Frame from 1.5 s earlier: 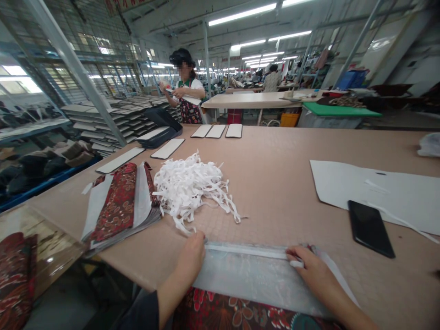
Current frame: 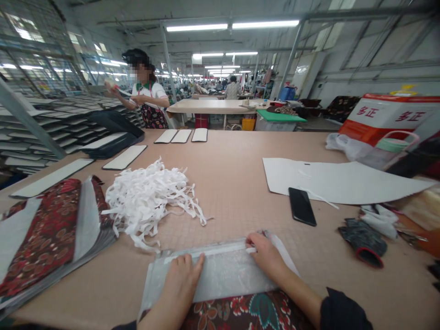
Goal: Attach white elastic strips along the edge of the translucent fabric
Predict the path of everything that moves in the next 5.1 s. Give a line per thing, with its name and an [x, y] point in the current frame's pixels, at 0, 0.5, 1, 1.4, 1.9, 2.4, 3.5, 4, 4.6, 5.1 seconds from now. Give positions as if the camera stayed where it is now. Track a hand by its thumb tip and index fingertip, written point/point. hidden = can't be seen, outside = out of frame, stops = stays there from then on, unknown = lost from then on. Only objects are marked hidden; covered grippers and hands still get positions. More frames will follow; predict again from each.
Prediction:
white elastic strip: [214, 251] [211, 251] [215, 249] [216, 248] [224, 252] [236, 246] [217, 247] [216, 247] [214, 249] [212, 249]
floral fabric panel with translucent backing: [219, 275] [219, 275] [219, 275] [219, 275] [219, 275] [238, 271] [240, 261] [238, 261] [234, 260] [226, 262]
left hand: [187, 269]/[202, 255] [229, 263]/[232, 254] [240, 258]/[250, 245] [243, 257]/[250, 247] [172, 278]/[181, 264] [231, 249]/[235, 248] [266, 242]/[271, 239] [266, 243]/[271, 239] [266, 242]/[270, 238] [258, 245]/[260, 245]
right hand: [254, 248]/[249, 248] [262, 244]/[256, 245] [275, 239]/[272, 238] [274, 238]/[268, 238] [283, 254]/[271, 248] [283, 245]/[284, 248] [274, 235]/[274, 236] [275, 233]/[273, 233] [274, 229]/[270, 228] [271, 244]/[263, 243]

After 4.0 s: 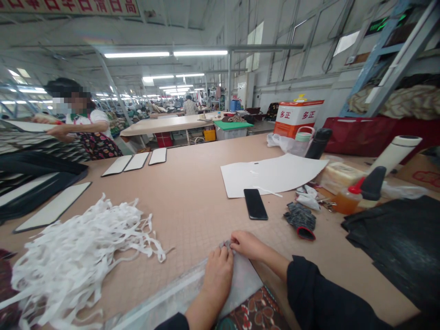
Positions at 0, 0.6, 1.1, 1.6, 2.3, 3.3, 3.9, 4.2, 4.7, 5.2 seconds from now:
floral fabric panel with translucent backing: [191, 301] [186, 303] [174, 311] [181, 321] outside outside outside outside outside outside
left hand: [226, 261]/[232, 253] [226, 259]/[231, 252] [219, 266]/[223, 264] [167, 313]/[173, 305] [127, 328]/outside outside outside outside outside outside
right hand: [234, 245]/[233, 246] [233, 241]/[231, 241] [230, 260]/[224, 262] [233, 267]/[224, 266] [147, 323]/[147, 316] [210, 288]/[205, 294] outside outside outside outside

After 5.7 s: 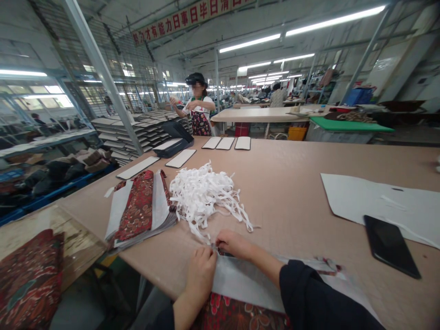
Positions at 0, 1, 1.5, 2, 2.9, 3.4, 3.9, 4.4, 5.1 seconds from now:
floral fabric panel with translucent backing: [260, 285] [271, 283] [270, 283] [265, 315] [264, 318] stops
white elastic strip: hidden hidden hidden hidden [316, 221] [277, 239] [267, 261] [267, 260] [265, 257]
left hand: [213, 260]/[216, 258] [214, 256]/[221, 251] [239, 261]/[241, 260] [244, 325]/outside [243, 208]/[247, 201] [268, 260]/[259, 263] [213, 254]/[215, 255] [213, 252]/[215, 249] [222, 260]/[235, 251]
right hand: [220, 246]/[218, 250] [230, 249]/[226, 252] [275, 271]/[269, 270] [268, 237]/[264, 239] [321, 228]/[322, 230] [269, 247]/[266, 244] [287, 259]/[284, 261] stops

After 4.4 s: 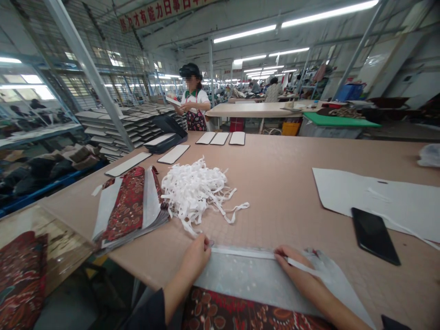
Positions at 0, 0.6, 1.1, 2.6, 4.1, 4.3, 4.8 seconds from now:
white elastic strip: [260, 255] [257, 252] [247, 249] [276, 251] [261, 249] [259, 250] [257, 250]
floral fabric panel with translucent backing: [258, 279] [258, 279] [258, 279] [258, 279] [253, 262] stops
left hand: [206, 249]/[208, 246] [215, 257]/[229, 247] [267, 261]/[271, 260] [239, 249]/[245, 254] [320, 261]/[326, 255] stops
right hand: [279, 255]/[277, 259] [282, 254]/[278, 256] [308, 256]/[303, 255] [350, 271]/[342, 271] [333, 253]/[333, 256] [333, 254]/[331, 255] [331, 247]/[326, 245]

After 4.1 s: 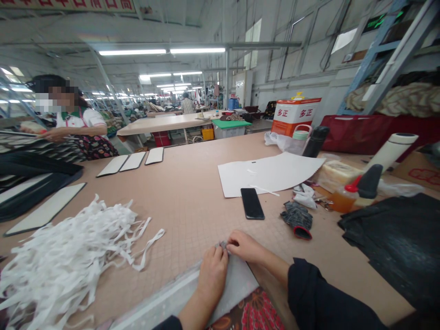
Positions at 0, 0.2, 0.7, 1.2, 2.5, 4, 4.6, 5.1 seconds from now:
white elastic strip: [172, 292] [171, 295] [169, 295] [163, 301] hidden hidden hidden hidden
floral fabric panel with translucent backing: [187, 299] [187, 301] [187, 301] [178, 304] [187, 316] [194, 306] outside outside
left hand: [223, 261]/[227, 251] [223, 262]/[227, 250] [223, 261]/[227, 251] [215, 263]/[219, 263] outside outside outside outside
right hand: [230, 247]/[231, 249] [231, 246]/[230, 248] [230, 240]/[227, 240] [227, 257]/[220, 259] [223, 277]/[213, 280] outside outside outside

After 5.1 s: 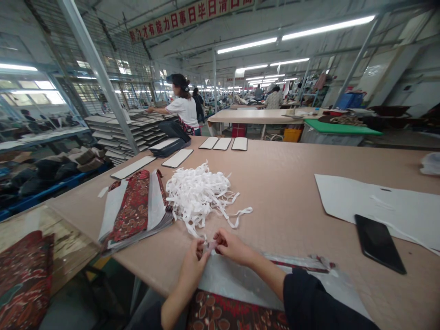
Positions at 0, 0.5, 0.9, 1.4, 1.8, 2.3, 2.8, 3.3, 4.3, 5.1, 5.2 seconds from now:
floral fabric panel with translucent backing: [260, 285] [254, 284] [253, 284] [250, 284] [262, 283] [273, 283] [281, 321] [281, 321] hidden hidden hidden
white elastic strip: hidden hidden hidden hidden hidden hidden hidden hidden [246, 209] [270, 215] [268, 215]
left hand: [208, 251]/[206, 244] [209, 259]/[214, 252] [210, 258]/[216, 250] [209, 258]/[215, 252] [212, 256]/[218, 252] [238, 259]/[240, 257] [262, 308]/[267, 314] [267, 273]/[266, 266] [222, 239]/[227, 237] [267, 220]/[264, 207] [268, 221]/[266, 219]
right hand: [221, 250]/[215, 242] [216, 245]/[212, 249] [216, 246]/[211, 248] [214, 242]/[212, 242] [255, 271]/[251, 269] [309, 280]/[302, 277] [295, 270]/[289, 267] [303, 283]/[294, 266] [235, 227]/[232, 226] [271, 214]/[271, 217] [273, 214]/[271, 216]

